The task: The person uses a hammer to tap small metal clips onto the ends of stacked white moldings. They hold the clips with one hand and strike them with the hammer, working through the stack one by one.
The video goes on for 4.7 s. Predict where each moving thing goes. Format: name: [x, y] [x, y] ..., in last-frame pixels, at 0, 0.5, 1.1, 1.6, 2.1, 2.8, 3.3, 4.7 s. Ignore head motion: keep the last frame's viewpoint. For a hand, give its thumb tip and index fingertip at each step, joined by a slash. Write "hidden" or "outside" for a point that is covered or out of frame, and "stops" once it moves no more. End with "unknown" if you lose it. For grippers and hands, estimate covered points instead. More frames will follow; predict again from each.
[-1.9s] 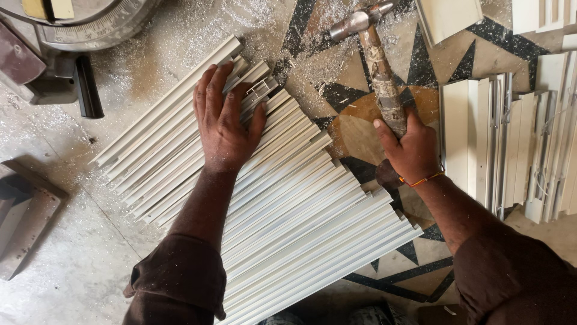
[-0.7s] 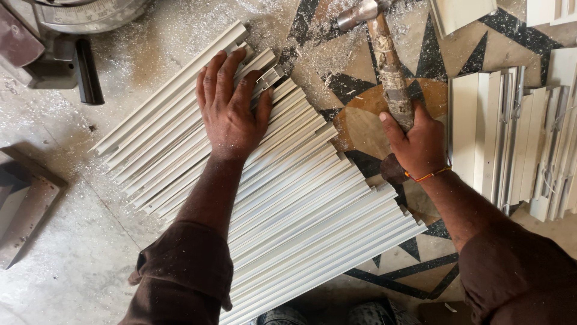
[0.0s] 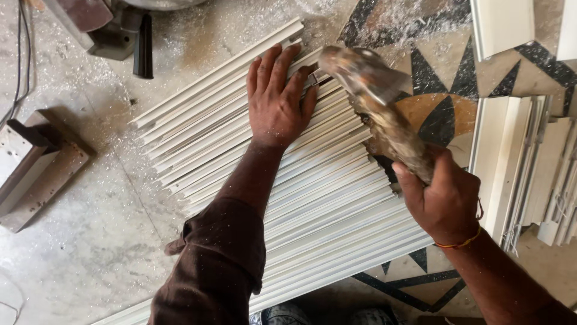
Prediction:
hammer with worn wooden handle: [388, 122] [421, 84] [383, 111] [435, 82] [437, 83] [439, 84] [439, 85] [387, 93]
small rectangular metal clip: [317, 78] [322, 76] [319, 76] [317, 71] [315, 60] [315, 59] [316, 60] [319, 55]
left hand: [314, 86]/[304, 70] [315, 86]/[306, 71] [314, 84]/[305, 69] [311, 77]/[306, 59] [311, 72]/[303, 56] stops
right hand: [393, 163]/[414, 149] [413, 126]/[424, 131] [397, 151]/[414, 146] [410, 128]/[415, 129] [410, 130]/[415, 131] [409, 131]/[415, 133] [410, 131]/[415, 133] [392, 147]/[411, 142]

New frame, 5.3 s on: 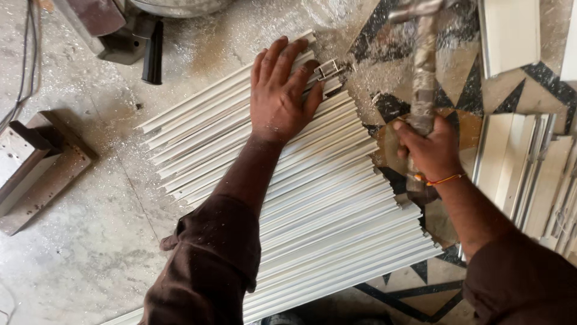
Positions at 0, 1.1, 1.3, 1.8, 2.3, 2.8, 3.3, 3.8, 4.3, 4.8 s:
hammer with worn wooden handle: [424, 83] [432, 81] [433, 76] [432, 76] [429, 81] [365, 73] [366, 80] [438, 79] stops
small rectangular metal clip: [328, 70] [304, 38] [306, 35] [308, 34] [306, 36] [308, 39] [302, 38] [315, 30] [313, 62] [309, 61]
left hand: [320, 81]/[314, 65] [298, 44]/[294, 33] [300, 45]/[293, 33] [303, 44]/[296, 30] [300, 47]/[296, 33] [303, 49]/[293, 32] [301, 47]/[293, 30] [307, 48]/[298, 31] [303, 74]/[300, 60] [303, 75]/[298, 59]
right hand: [396, 124]/[404, 120] [404, 125]/[410, 122] [404, 125]/[411, 122] [404, 125]/[408, 122] [404, 125]/[408, 122] [384, 123]/[405, 117] [384, 124]/[404, 115] [412, 124]/[422, 116] [411, 125]/[423, 120] [413, 126]/[424, 123]

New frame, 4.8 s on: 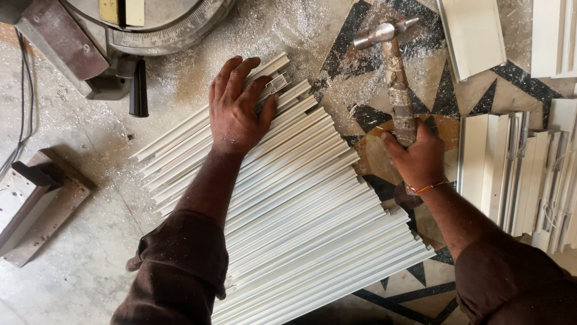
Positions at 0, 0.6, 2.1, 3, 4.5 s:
hammer with worn wooden handle: [399, 92] [397, 93] [377, 94] [328, 151] [328, 152]
small rectangular metal clip: [277, 83] [278, 83] [274, 80] [271, 74] [117, 198]
left hand: [273, 96]/[267, 81] [273, 94]/[267, 81] [271, 96]/[262, 80] [271, 90]/[262, 69] [127, 203]/[120, 210]
right hand: [384, 135]/[394, 131] [383, 135]/[392, 131] [379, 138]/[402, 135] [302, 188]/[308, 190] [305, 185]/[309, 187]

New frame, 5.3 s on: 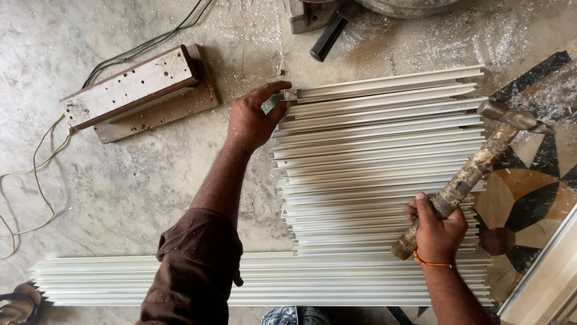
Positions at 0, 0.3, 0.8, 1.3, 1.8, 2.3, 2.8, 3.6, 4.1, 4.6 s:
hammer with worn wooden handle: [469, 176] [469, 174] [469, 179] [469, 180] [471, 180] [351, 141] [336, 135] [385, 135] stops
small rectangular metal clip: [289, 95] [290, 94] [297, 95] [300, 95] [298, 96] [295, 88] [296, 90] [273, 90] [290, 108] [293, 106]
left hand: [289, 105]/[288, 85] [290, 103]/[288, 83] [295, 106]/[290, 86] [295, 104]/[292, 86] [295, 104]/[291, 85] [290, 100]/[285, 81] [290, 100]/[286, 80] [271, 104]/[266, 86] [286, 118]/[282, 101] [287, 116]/[283, 100]
right hand: [421, 195]/[422, 198] [422, 195]/[422, 197] [423, 196]/[421, 200] [424, 197]/[425, 199] [427, 199]/[429, 201] [360, 193]/[379, 162] [343, 182]/[359, 151] [363, 174]/[380, 155] stops

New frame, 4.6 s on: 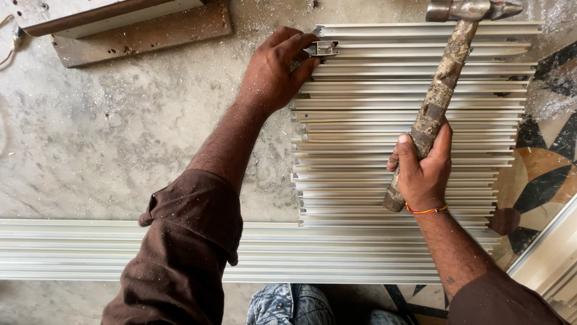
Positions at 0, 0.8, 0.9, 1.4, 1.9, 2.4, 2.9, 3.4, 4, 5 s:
hammer with worn wooden handle: [440, 90] [374, 84] [374, 87] [397, 89] [429, 105] [427, 103] [427, 101] [429, 101] [429, 102] [360, 115]
small rectangular metal clip: [325, 49] [325, 44] [323, 45] [322, 48] [294, 31] [306, 71] stops
left hand: [316, 61]/[314, 40] [316, 57]/[315, 36] [314, 58]/[315, 36] [314, 58]/[313, 36] [291, 47]/[288, 27] [299, 78]/[298, 61] [300, 81]/[299, 57] [300, 79]/[298, 58] [300, 77]/[299, 59] [302, 74]/[302, 56]
right hand: [404, 135]/[423, 114] [386, 150]/[414, 110] [382, 148]/[409, 108] [393, 148]/[423, 111] [399, 150]/[422, 124] [396, 150]/[419, 124] [395, 150]/[417, 125] [396, 149]/[418, 123] [397, 149]/[419, 124] [375, 172]/[399, 136]

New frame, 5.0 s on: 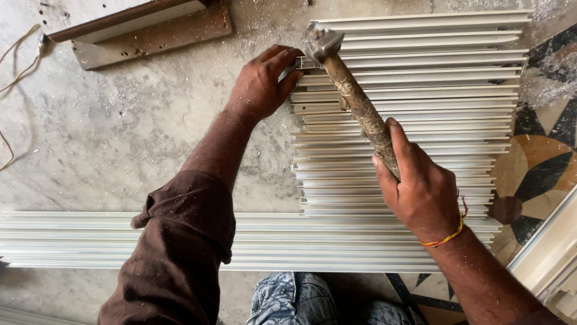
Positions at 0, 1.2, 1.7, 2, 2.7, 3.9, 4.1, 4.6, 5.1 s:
hammer with worn wooden handle: [361, 107] [418, 108] [418, 108] [418, 106] [419, 107] [366, 111] [350, 117] [392, 108] [397, 108]
small rectangular metal clip: [307, 62] [307, 83] [305, 83] [304, 82] [304, 82] [309, 74] [305, 74] [310, 74] [293, 82]
left hand: [304, 69]/[303, 52] [300, 92]/[300, 75] [299, 91]/[298, 73] [298, 91]/[297, 73] [297, 90]/[297, 73] [302, 83]/[300, 62] [302, 82]/[301, 64] [303, 84]/[304, 66] [287, 91]/[283, 76]
right hand: [376, 162]/[398, 125] [395, 154]/[419, 124] [396, 154]/[420, 123] [397, 153]/[420, 124] [397, 152]/[421, 121] [378, 165]/[398, 131] [367, 161]/[385, 127] [378, 155]/[401, 122] [380, 153]/[404, 122]

